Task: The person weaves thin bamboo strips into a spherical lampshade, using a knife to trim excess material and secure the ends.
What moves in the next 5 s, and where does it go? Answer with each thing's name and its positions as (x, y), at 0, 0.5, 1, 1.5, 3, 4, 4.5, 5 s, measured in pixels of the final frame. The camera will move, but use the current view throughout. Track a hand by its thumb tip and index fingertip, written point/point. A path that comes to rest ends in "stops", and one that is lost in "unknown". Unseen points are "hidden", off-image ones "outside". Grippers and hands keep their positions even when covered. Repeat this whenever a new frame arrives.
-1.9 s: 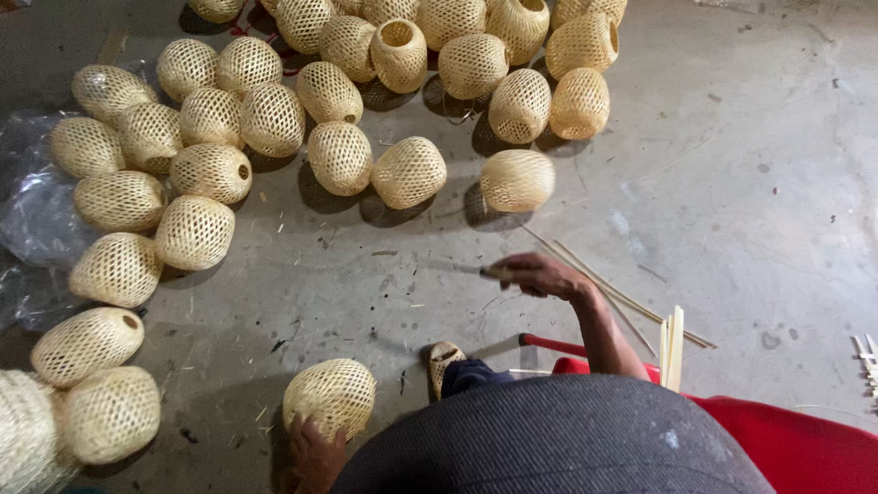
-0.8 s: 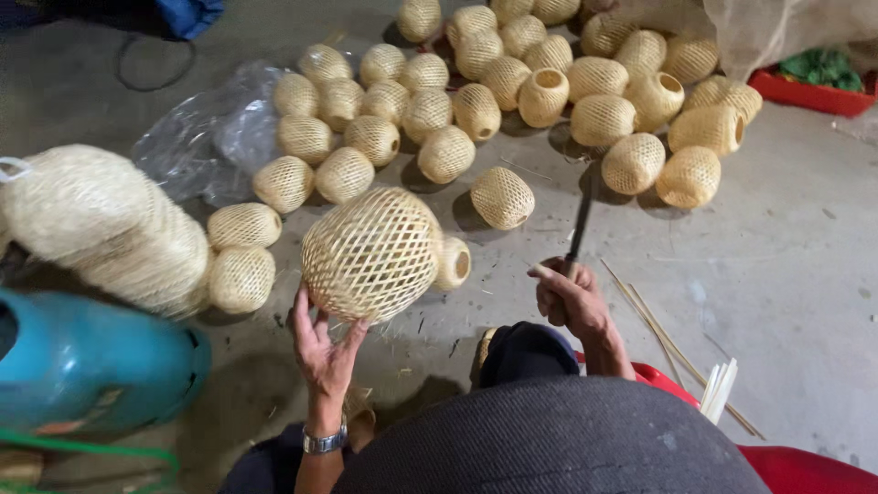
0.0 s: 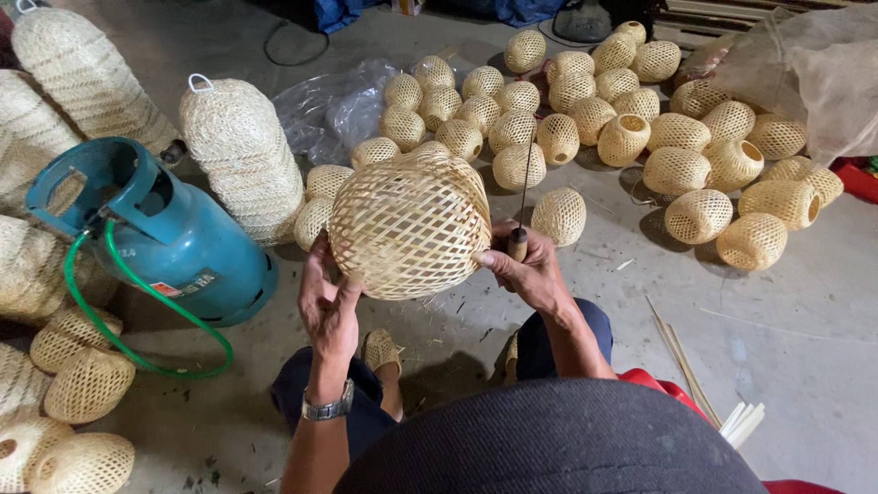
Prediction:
woven bamboo lampshade: (409, 226) (419, 229) (451, 243) (478, 237) (540, 260) (527, 235) (545, 238) (531, 228)
knife with wooden handle: (523, 206) (549, 182) (594, 217) (621, 213) (617, 209) (661, 264) (666, 237) (684, 247)
left hand: (357, 280)/(334, 231) (359, 266)/(346, 225) (377, 274)/(387, 258) (399, 256)/(423, 246) (451, 258)/(439, 219) (526, 296)/(499, 251) (498, 267)/(508, 257) (496, 279)/(496, 258)
right hand: (486, 256)/(481, 242) (515, 236)/(497, 234) (543, 264)/(538, 242) (581, 253)/(581, 238) (586, 225)/(592, 210) (632, 270)/(624, 258) (624, 253)/(633, 220) (664, 259)/(661, 226)

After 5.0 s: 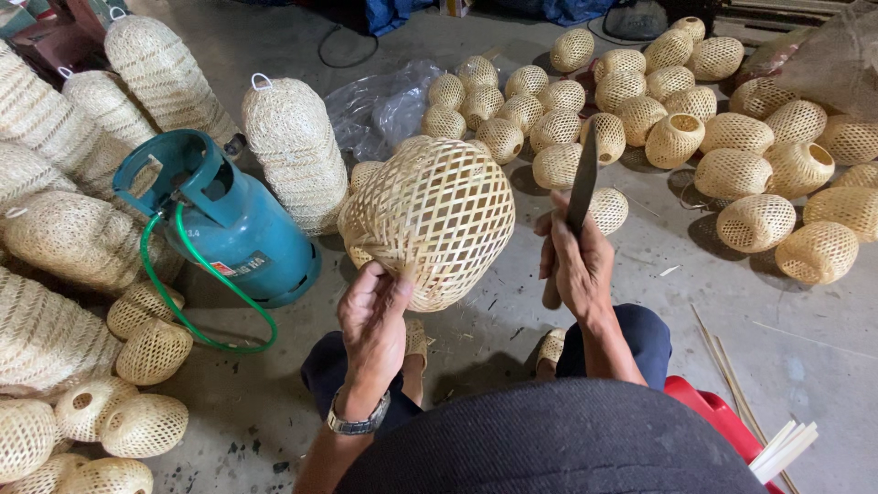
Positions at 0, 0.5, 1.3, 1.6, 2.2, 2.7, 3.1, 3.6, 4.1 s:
woven bamboo lampshade: (432, 224) (408, 214) (409, 213) (407, 218) (405, 229) (391, 226) (392, 230) (403, 245) (396, 235)
knife with wooden handle: (578, 206) (546, 275) (439, 322) (434, 299) (505, 291) (476, 309) (472, 306) (481, 299) (459, 313)
left hand: (410, 281)/(408, 260) (419, 294)/(407, 270) (422, 320)/(396, 283) (419, 304)/(401, 268) (418, 300)/(400, 268) (419, 304)/(401, 272) (420, 307)/(403, 273) (412, 301)/(403, 274) (418, 298)/(402, 269)
right hand: (564, 221)/(556, 192) (507, 303)/(499, 272) (436, 354)/(439, 278) (464, 334)/(442, 271) (507, 316)/(498, 281) (475, 326)/(467, 261) (470, 323)/(450, 264) (471, 326)/(439, 279) (453, 326)/(433, 286)

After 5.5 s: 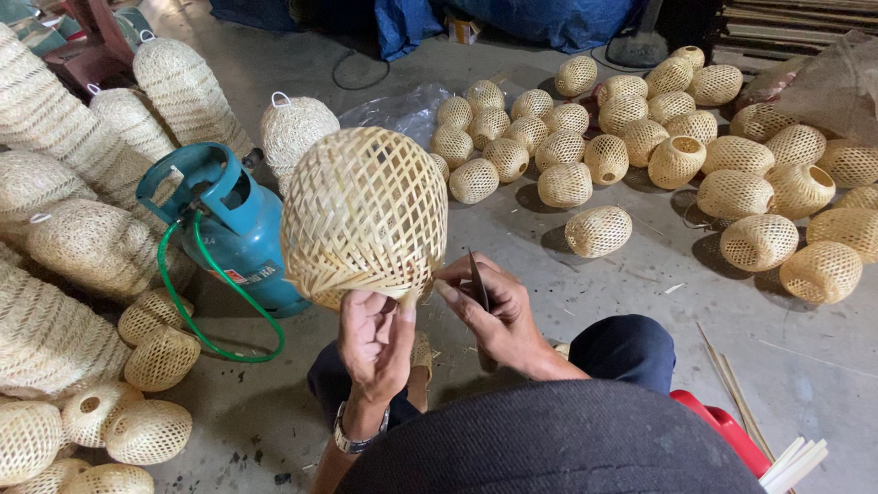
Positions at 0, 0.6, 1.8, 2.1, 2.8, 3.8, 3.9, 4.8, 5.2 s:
woven bamboo lampshade: (365, 218) (371, 224) (387, 229) (389, 227) (398, 233) (402, 240) (405, 242) (411, 244) (420, 246)
knife with wooden handle: (480, 288) (479, 302) (497, 307) (488, 314) (495, 310) (501, 321) (500, 325) (496, 332) (493, 335)
left hand: (407, 308)/(383, 275) (394, 299)/(387, 277) (387, 293)/(382, 281) (394, 301)/(381, 283) (407, 318)/(386, 299) (408, 325)/(387, 284) (407, 324)/(387, 284) (415, 335)/(409, 294) (418, 327)/(406, 301)
right hand: (446, 295)/(439, 280) (437, 311)/(435, 274) (465, 310)/(460, 270) (458, 316)/(445, 282) (455, 312)/(461, 285) (458, 319)/(455, 294) (459, 323)/(456, 295) (464, 333)/(462, 301) (460, 331)/(459, 301)

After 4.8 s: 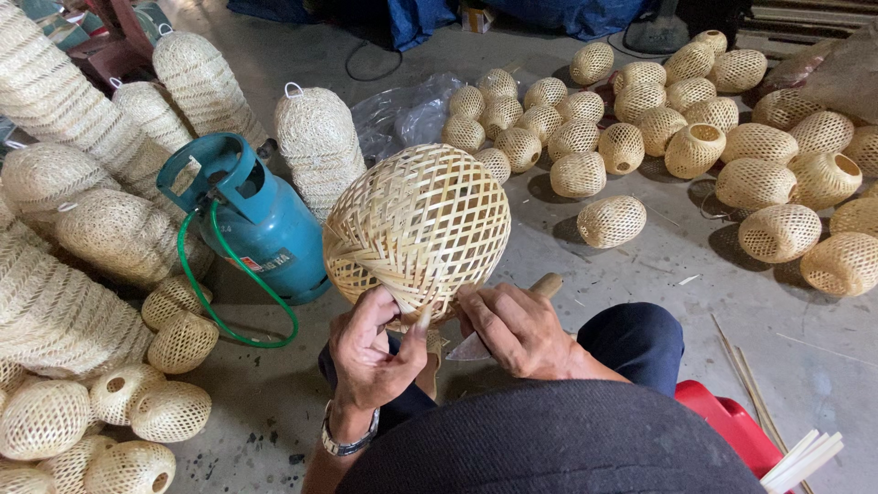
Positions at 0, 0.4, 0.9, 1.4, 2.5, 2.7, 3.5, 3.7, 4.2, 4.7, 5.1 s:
woven bamboo lampshade: (416, 233) (426, 235) (370, 211) (367, 214) (384, 219) (383, 220) (397, 226) (397, 222) (389, 220) (350, 220) (341, 221)
knife with wooden handle: (501, 321) (498, 324) (495, 309) (485, 300) (478, 289) (472, 299) (487, 300) (485, 303) (471, 334) (477, 306) (473, 297)
left hand: (420, 323)/(414, 283) (424, 316)/(412, 290) (426, 301)/(412, 294) (424, 301)/(412, 288) (403, 302)/(386, 286) (407, 304)/(391, 284) (414, 313)/(398, 298) (417, 314)/(399, 301) (413, 308)/(394, 303) (419, 310)/(400, 310) (413, 308)/(392, 307)
right hand: (470, 322)/(467, 290) (465, 320)/(463, 290) (460, 309)/(453, 301) (454, 295)/(454, 306) (450, 291)/(445, 273) (448, 291)/(446, 261) (451, 289)/(450, 268) (450, 291)/(447, 268) (451, 306)/(446, 282) (438, 306)/(436, 302) (430, 302)/(434, 311)

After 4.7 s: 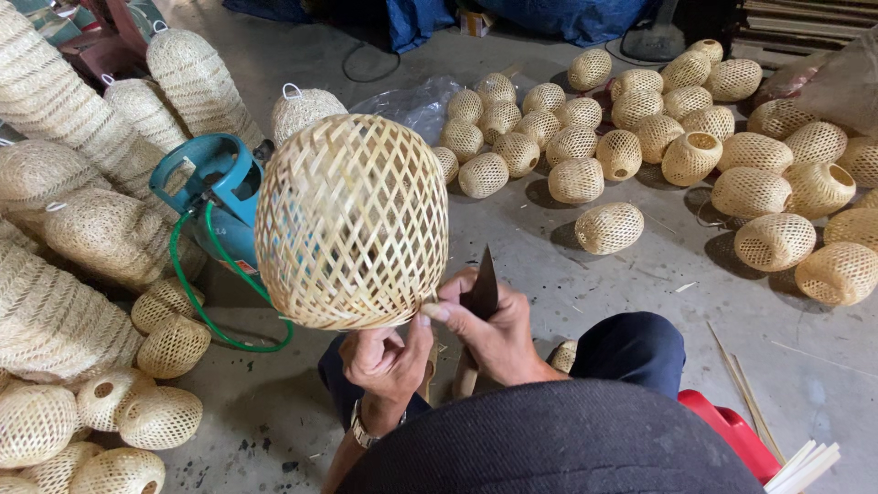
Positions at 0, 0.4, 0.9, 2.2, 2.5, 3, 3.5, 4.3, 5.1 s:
woven bamboo lampshade: (351, 222) (342, 224) (347, 223) (351, 228) (365, 230) (372, 232) (375, 233) (385, 239) (400, 238)
knife with wooden handle: (479, 310) (475, 301) (475, 294) (483, 315) (449, 336) (451, 355) (458, 349) (475, 315) (478, 317)
left hand: (420, 314)/(401, 313) (414, 312)/(393, 311) (418, 322)/(393, 316) (403, 317)/(380, 301) (398, 316)/(375, 296) (403, 325)/(374, 298) (403, 325)/(382, 303) (406, 328)/(382, 299) (409, 324)/(391, 297)
right hand: (440, 310)/(438, 306) (431, 306)/(435, 315) (433, 310)/(432, 313) (437, 321)/(435, 301) (437, 344)/(425, 307) (424, 356)/(415, 308) (426, 357)/(415, 303) (435, 334)/(432, 292) (435, 340)/(433, 299)

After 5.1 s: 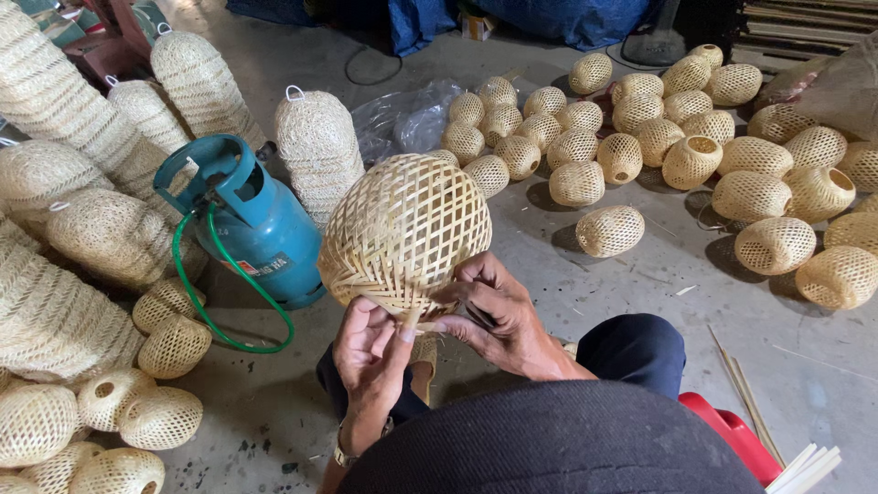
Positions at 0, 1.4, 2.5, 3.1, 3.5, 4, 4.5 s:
knife with wooden handle: (480, 316) (501, 300) (486, 306) (494, 305) (495, 310) (510, 290) (514, 288)
left hand: (411, 323)/(394, 296) (415, 323)/(385, 286) (409, 313)/(377, 269) (411, 321)/(381, 282) (414, 324)/(384, 289) (398, 307)/(380, 273) (401, 300)/(380, 261)
right hand: (438, 338)/(436, 297) (465, 307)/(453, 281) (446, 307)/(438, 282) (453, 317)/(444, 290) (453, 323)/(443, 298) (465, 304)/(455, 273) (472, 294)/(473, 262)

